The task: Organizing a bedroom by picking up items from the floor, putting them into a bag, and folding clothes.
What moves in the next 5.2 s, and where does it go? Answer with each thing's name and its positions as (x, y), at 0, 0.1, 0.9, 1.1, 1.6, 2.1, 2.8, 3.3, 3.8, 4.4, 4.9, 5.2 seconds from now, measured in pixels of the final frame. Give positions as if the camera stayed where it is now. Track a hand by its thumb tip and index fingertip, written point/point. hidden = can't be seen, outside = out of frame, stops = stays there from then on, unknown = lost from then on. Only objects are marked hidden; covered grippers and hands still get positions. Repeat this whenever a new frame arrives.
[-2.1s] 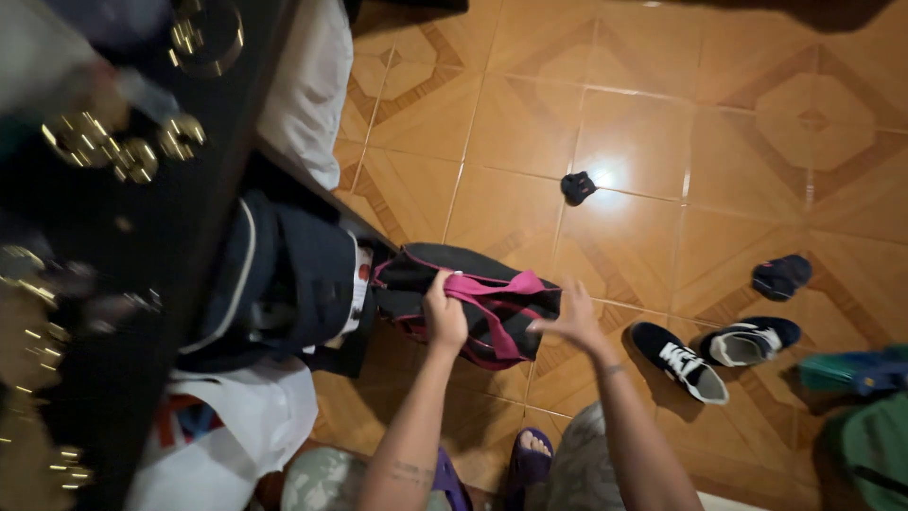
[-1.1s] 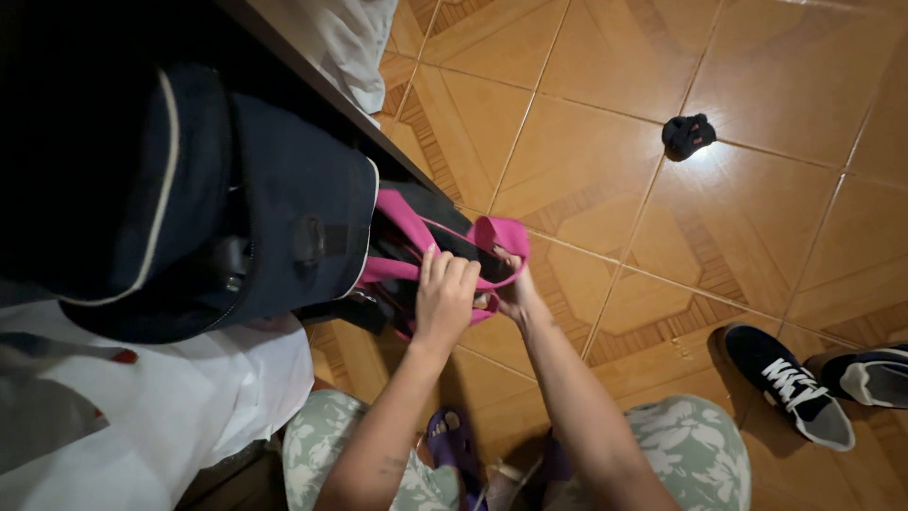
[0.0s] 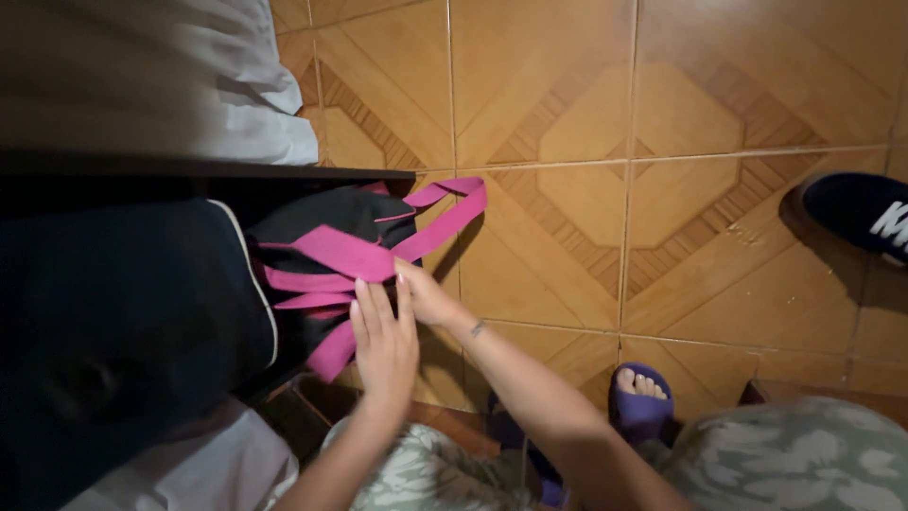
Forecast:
black bag with pink straps: (335, 270) (335, 266) (320, 251) (298, 260) (294, 253) (301, 257) (307, 254) (308, 252) (301, 244) (287, 241) (298, 257) (298, 257)
left hand: (399, 319)/(403, 283) (414, 331)/(415, 293) (344, 281)/(333, 259) (344, 295)/(336, 270) (335, 294)/(333, 267) (372, 257)/(374, 239) (423, 266)/(415, 255) (360, 247)/(330, 229) (354, 252)/(331, 232) (338, 211)/(310, 188) (362, 227)/(347, 202) (433, 248)/(409, 213)
right hand: (389, 295)/(367, 264) (375, 295)/(362, 260) (348, 327)/(348, 276) (340, 341)/(330, 299) (395, 311)/(380, 270) (430, 305)/(418, 269) (428, 271)/(438, 234) (378, 293)/(365, 251) (334, 230)/(340, 203) (359, 236)/(327, 212) (401, 264)/(375, 222) (451, 255)/(436, 212)

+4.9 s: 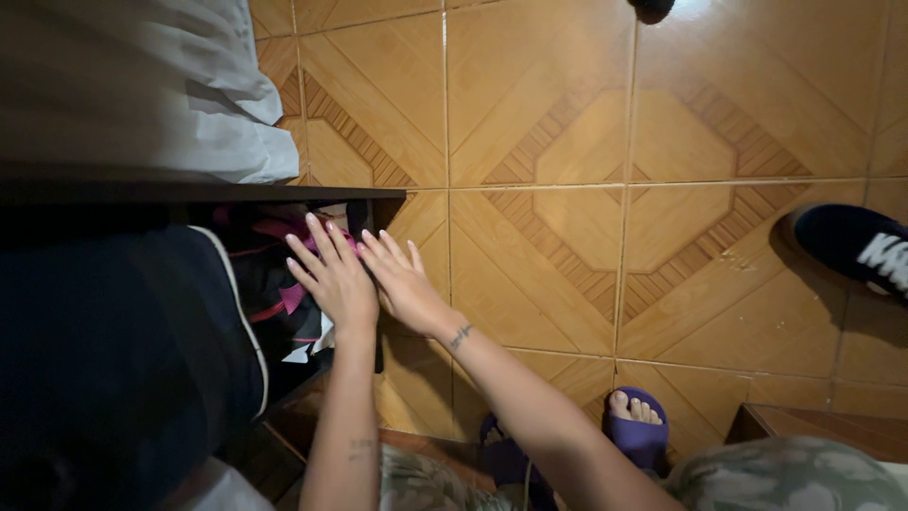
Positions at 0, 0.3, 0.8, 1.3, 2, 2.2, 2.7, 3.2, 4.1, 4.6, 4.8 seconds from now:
left hand: (345, 248)/(329, 222) (420, 271)/(396, 235) (526, 264)/(501, 202) unknown
right hand: (386, 287)/(359, 244) (439, 278)/(424, 234) (533, 265)/(544, 200) unknown

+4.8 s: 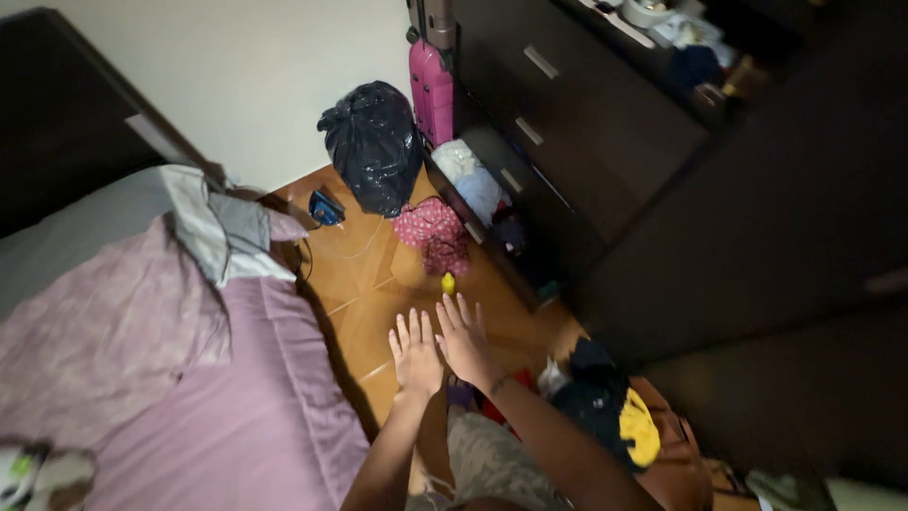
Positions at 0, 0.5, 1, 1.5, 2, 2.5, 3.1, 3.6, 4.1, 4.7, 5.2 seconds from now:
yellow pump bottle: (448, 285) (448, 285) (462, 276) (448, 279) (388, 238) (272, 315) outside outside outside hidden hidden
left hand: (436, 345)/(423, 317) (441, 278)/(441, 253) (454, 291)/(454, 271) (445, 283)/(446, 267) (390, 242)/(379, 227) (255, 311)/(233, 305) outside outside outside unknown
right hand: (438, 341)/(438, 308) (468, 269)/(456, 245) (461, 277)/(459, 268) (451, 271)/(442, 263) (384, 242)/(381, 219) (268, 330)/(248, 304) outside outside unknown

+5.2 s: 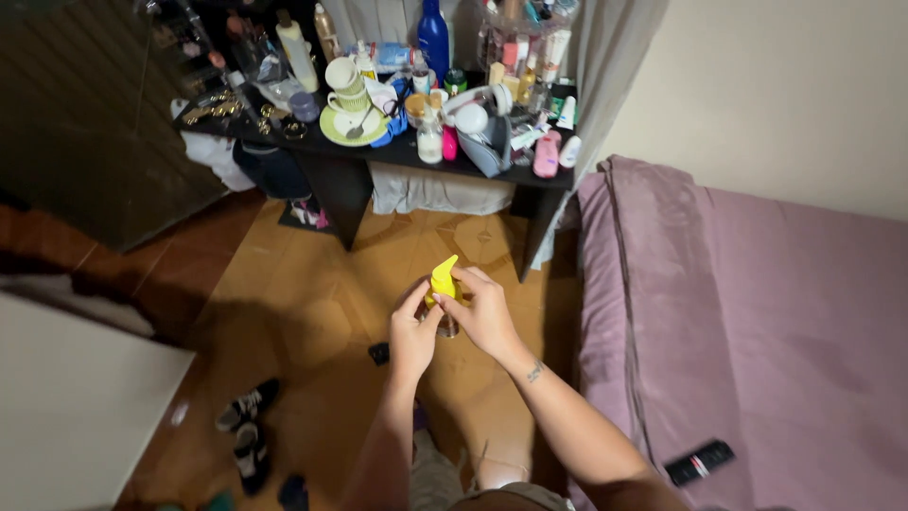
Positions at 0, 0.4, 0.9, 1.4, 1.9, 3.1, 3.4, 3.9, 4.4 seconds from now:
yellow pump bottle: (445, 294) (401, 171) (395, 126) (393, 119) (393, 88) hidden hidden hidden hidden
left hand: (444, 300)/(434, 275) (397, 191)/(396, 173) (392, 142)/(392, 130) (393, 138)/(387, 123) (423, 125)/(423, 103) outside outside outside outside
right hand: (438, 301)/(446, 274) (398, 180)/(405, 165) (396, 141)/(400, 131) (399, 136)/(406, 121) (440, 150)/(458, 126) outside outside outside outside

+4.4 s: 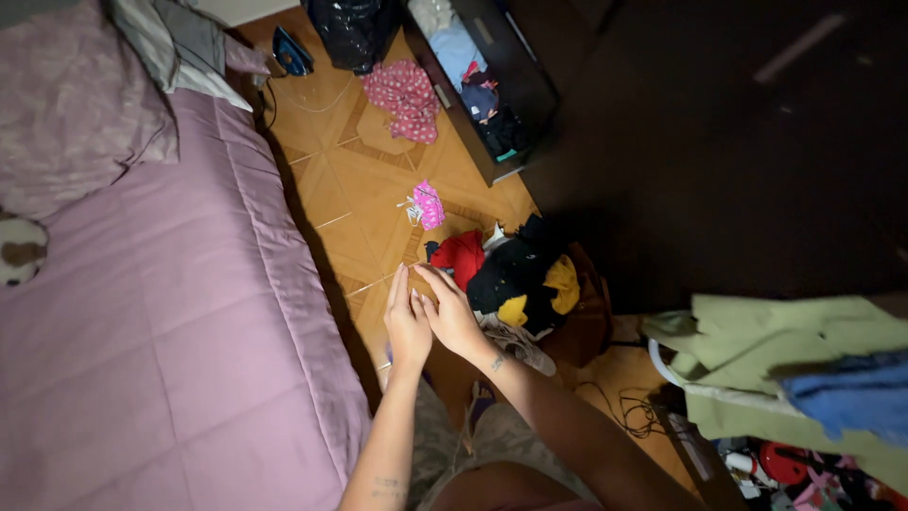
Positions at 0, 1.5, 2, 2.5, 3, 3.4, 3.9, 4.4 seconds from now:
pink patterned garment: (426, 206) (426, 206) (433, 213) (425, 226) (422, 177) (409, 62) outside outside
left hand: (412, 293)/(406, 266) (430, 118)/(449, 120) (413, 200)/(430, 199) (412, 216)/(416, 220) (421, 150)/(430, 149) (403, 28)/(416, 35) outside outside
right hand: (426, 294)/(414, 264) (429, 124)/(454, 126) (416, 205)/(435, 209) (425, 212)/(422, 237) (421, 179)/(425, 189) (403, 52)/(406, 67) outside outside

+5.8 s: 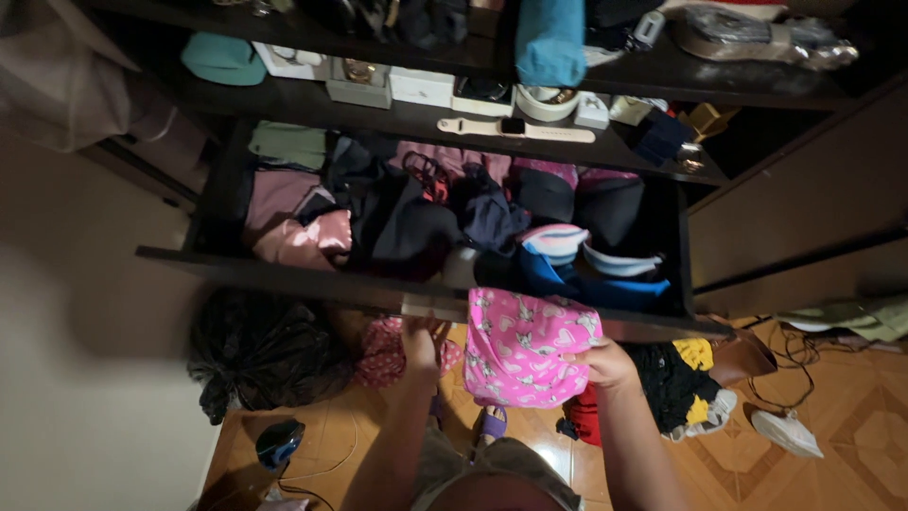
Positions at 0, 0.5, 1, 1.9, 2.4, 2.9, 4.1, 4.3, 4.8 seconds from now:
pink patterned garment: (529, 348) (489, 312) (282, 122) (290, 216) (296, 225) (293, 218) (293, 218) (293, 218) hidden
dark wooden drawer with silver handle: (437, 255) (444, 254) (444, 254) (444, 254) (444, 254) (444, 254) (452, 261) (451, 243) (449, 200)
left hand: (426, 309)/(421, 308) (409, 351)/(435, 321) (242, 174)/(223, 154) (288, 239)/(301, 206) (322, 249)/(325, 214) (404, 241)/(402, 206) (415, 316)/(394, 312) (422, 298)/(397, 285) (433, 199)/(411, 157)
right hand: (556, 357)/(554, 329) (538, 319)/(533, 288) (343, 175)/(338, 169) (327, 247)/(332, 198) (341, 270)/(326, 219) (430, 273)/(454, 213) (458, 327)/(481, 308) (456, 304)/(478, 283) (466, 202)/(483, 171)

